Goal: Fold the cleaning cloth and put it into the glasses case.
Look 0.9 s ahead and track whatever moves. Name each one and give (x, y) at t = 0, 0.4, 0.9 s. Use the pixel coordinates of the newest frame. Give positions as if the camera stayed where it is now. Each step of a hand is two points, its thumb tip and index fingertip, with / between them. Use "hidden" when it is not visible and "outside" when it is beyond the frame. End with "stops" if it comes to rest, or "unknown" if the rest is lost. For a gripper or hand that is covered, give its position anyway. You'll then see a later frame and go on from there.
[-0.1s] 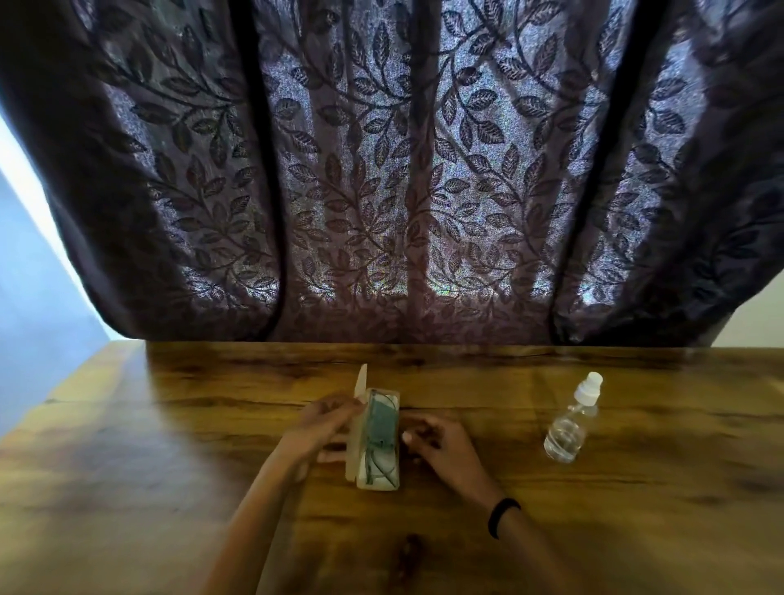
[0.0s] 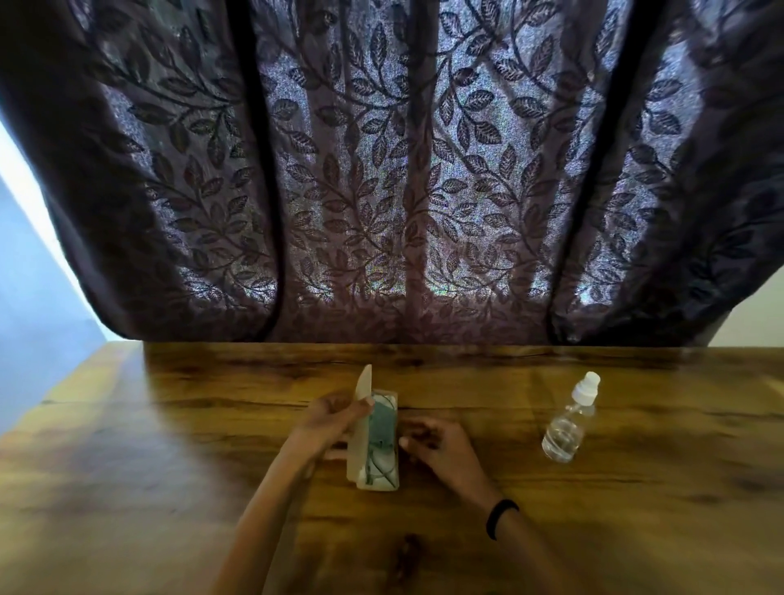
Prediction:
left hand: (374, 398)/(363, 402) (398, 416)/(357, 403) (408, 417)/(365, 402)

